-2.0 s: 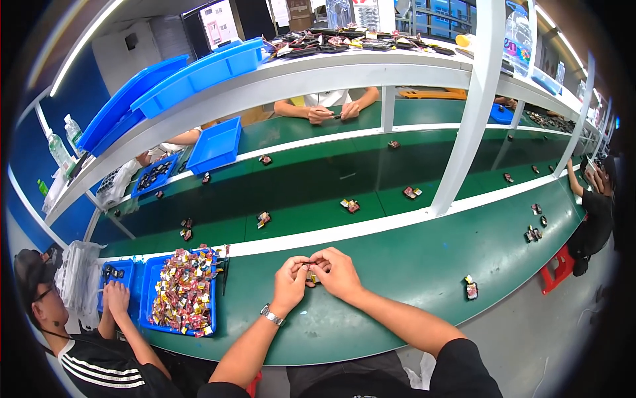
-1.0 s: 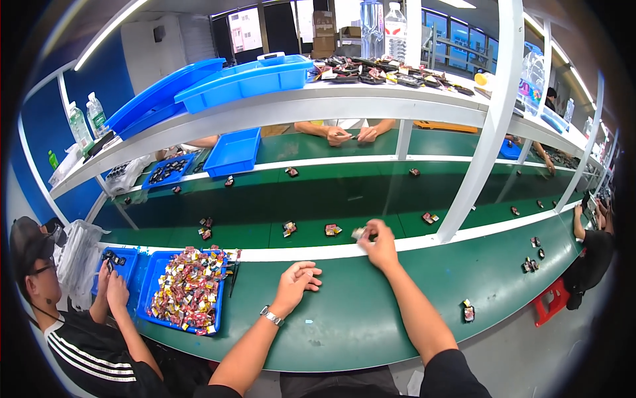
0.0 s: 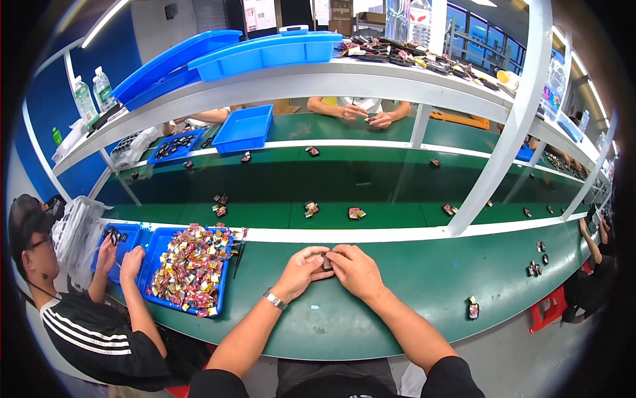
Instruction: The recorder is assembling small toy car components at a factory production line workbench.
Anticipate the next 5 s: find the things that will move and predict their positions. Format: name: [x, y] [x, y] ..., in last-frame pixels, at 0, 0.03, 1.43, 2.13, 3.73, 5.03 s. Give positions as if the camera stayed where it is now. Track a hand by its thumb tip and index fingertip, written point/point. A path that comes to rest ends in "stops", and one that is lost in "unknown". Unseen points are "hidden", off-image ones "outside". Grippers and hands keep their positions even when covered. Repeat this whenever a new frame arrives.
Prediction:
small black toy car component with wires: [327, 263] [327, 263] [341, 264] [341, 263] [334, 268] [331, 216]
right hand: [334, 265]/[333, 256] [335, 265]/[333, 256] [330, 269]/[329, 265] [327, 269]/[325, 262] [328, 264]/[329, 258] [331, 211]/[333, 210]

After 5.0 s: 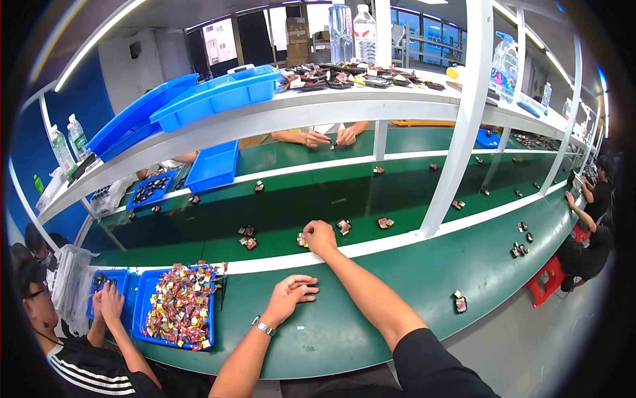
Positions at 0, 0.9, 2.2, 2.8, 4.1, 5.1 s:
small black toy car component with wires: [304, 239] [387, 226] stops
small black toy car component with wires: [344, 227] [300, 291] [304, 285] [309, 289] [309, 281] [311, 280]
left hand: [305, 288]/[310, 278] [302, 281]/[312, 277] [302, 292]/[303, 278] [303, 294]/[305, 282] [295, 287]/[297, 279] [296, 288]/[298, 278]
right hand: [305, 234]/[307, 232] [313, 293]/[306, 278] [316, 293]/[309, 285] [311, 298]/[309, 295] [303, 294]/[298, 288] [305, 289]/[304, 283]

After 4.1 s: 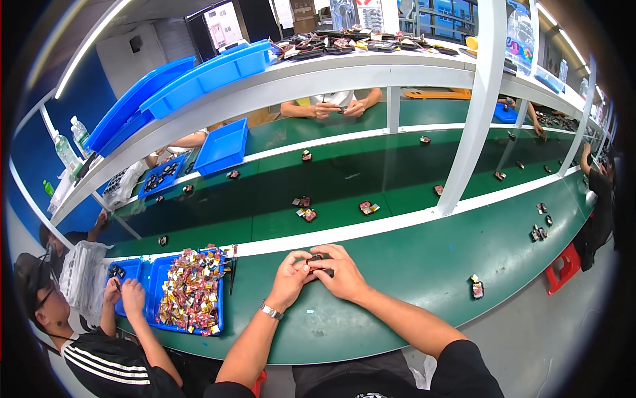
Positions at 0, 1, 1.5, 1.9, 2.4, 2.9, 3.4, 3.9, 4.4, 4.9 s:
small black toy car component with wires: [314, 263] [316, 263] [328, 265] [273, 222] [308, 213] stops
small black toy car component with wires: [307, 214] [307, 214] [307, 214] [307, 214] [326, 250] [316, 265] [316, 265] [321, 261] stops
left hand: [308, 265]/[310, 256] [309, 265]/[311, 255] [312, 262]/[311, 254] [266, 219]/[267, 214] [308, 241]/[313, 238] [317, 262]/[321, 246] [321, 268]/[326, 253] [318, 265]/[324, 253] stops
right hand: [316, 272]/[311, 266] [318, 266]/[317, 261] [318, 265]/[315, 255] [336, 227]/[344, 205] [334, 257]/[324, 232] [330, 268]/[324, 258] [330, 268]/[329, 265] [327, 268]/[326, 264] [324, 269]/[321, 262] [322, 270]/[318, 262]

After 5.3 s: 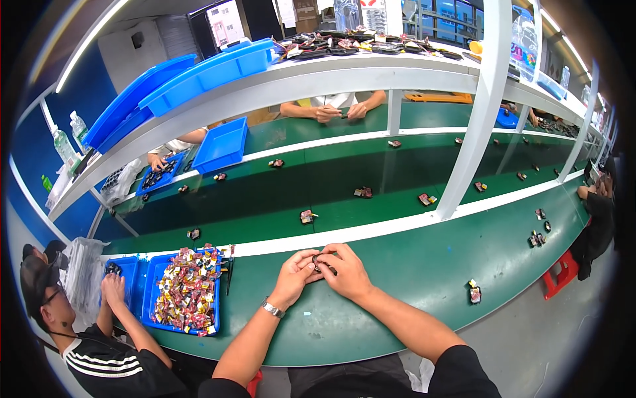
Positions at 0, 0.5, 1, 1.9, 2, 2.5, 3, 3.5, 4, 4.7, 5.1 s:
small black toy car component with wires: [308, 216] [308, 216] [308, 216] [291, 255] [293, 255] [293, 257] [297, 258] [329, 203] [337, 205] stops
small black toy car component with wires: [318, 263] [319, 259] [351, 210] [393, 206] stops
small black toy car component with wires: [364, 192] [364, 192] [364, 192] [364, 192] [364, 192] [364, 192] [364, 192] [364, 192] [406, 183] [278, 283] [282, 275]
left hand: [314, 262]/[318, 252] [313, 261]/[316, 251] [306, 255]/[307, 243] [308, 256]/[310, 244] [308, 256]/[310, 245] [307, 258]/[309, 246] [306, 257]/[308, 246] [303, 252]/[301, 238] [305, 256]/[306, 242] [312, 259]/[322, 254] [311, 258]/[317, 250]
right hand: [323, 264]/[322, 259] [319, 266]/[318, 258] [350, 215]/[352, 208] [315, 257]/[314, 246] [314, 257]/[313, 248] [317, 257]/[312, 249] [315, 258]/[312, 251] [327, 212]/[326, 204] [407, 194]/[411, 172] [330, 272]/[315, 254] [325, 273]/[323, 265]

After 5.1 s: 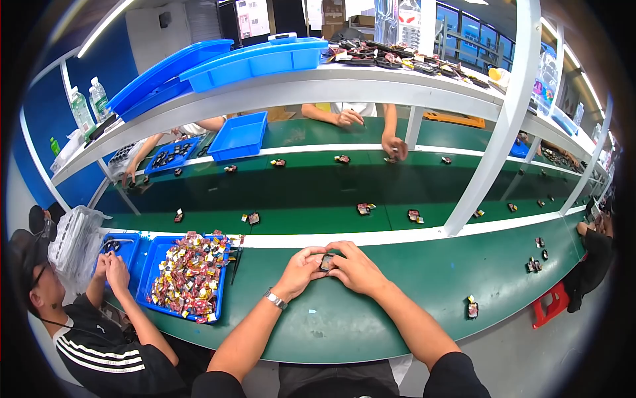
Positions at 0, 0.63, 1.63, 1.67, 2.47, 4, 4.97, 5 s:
small black toy car component with wires: [327, 263] [333, 265] [341, 265] [341, 265] [350, 259] [335, 258] [394, 208] [394, 208]
right hand: [333, 274]/[332, 266] [334, 277]/[334, 272] [327, 269]/[326, 263] [327, 269]/[326, 263] [324, 270]/[319, 262] [326, 263]/[327, 261] [449, 282]/[467, 272] [462, 294]/[480, 286]

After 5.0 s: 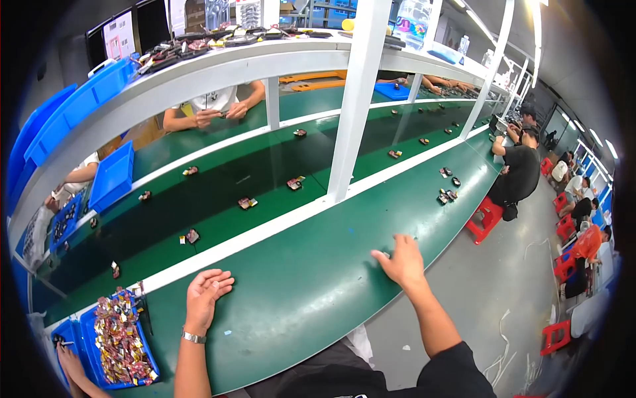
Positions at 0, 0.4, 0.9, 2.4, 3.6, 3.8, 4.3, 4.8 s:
small black toy car component with wires: [386, 257] [297, 283] [208, 281] [218, 286] stops
left hand: [217, 281]/[219, 271] [233, 280]/[242, 275] [206, 275]/[211, 263] [216, 284]/[219, 277] [211, 281]/[217, 279] [211, 282]/[217, 282] [214, 283]/[217, 282] [212, 284]/[211, 271]
right hand: [379, 254]/[395, 239] [299, 294]/[290, 264] [223, 287]/[213, 274] [224, 283]/[221, 279] [221, 284]/[217, 280] stops

